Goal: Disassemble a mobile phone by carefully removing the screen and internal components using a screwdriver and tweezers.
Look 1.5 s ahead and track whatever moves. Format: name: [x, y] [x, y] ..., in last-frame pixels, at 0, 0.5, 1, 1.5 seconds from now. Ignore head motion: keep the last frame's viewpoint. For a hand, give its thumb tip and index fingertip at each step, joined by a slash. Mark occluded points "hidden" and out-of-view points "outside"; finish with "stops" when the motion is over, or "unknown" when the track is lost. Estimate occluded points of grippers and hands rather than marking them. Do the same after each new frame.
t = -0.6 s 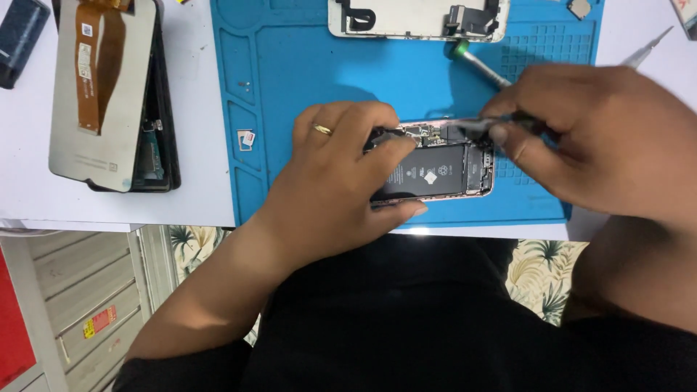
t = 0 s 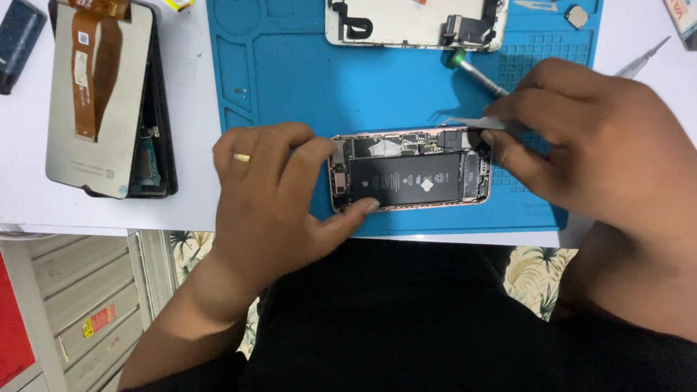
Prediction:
curved metal tweezers: [485, 123] [461, 120] [401, 155] [402, 153]
black plastic pry pick: [475, 138] [462, 143] [406, 175] [405, 175]
left hand: [380, 200]/[330, 152] [346, 175]/[337, 147] [356, 198]/[342, 141] [377, 221]/[349, 143]
right hand: [498, 139]/[499, 115] [481, 146]/[476, 106] [421, 172]/[414, 149] [420, 174]/[416, 146]

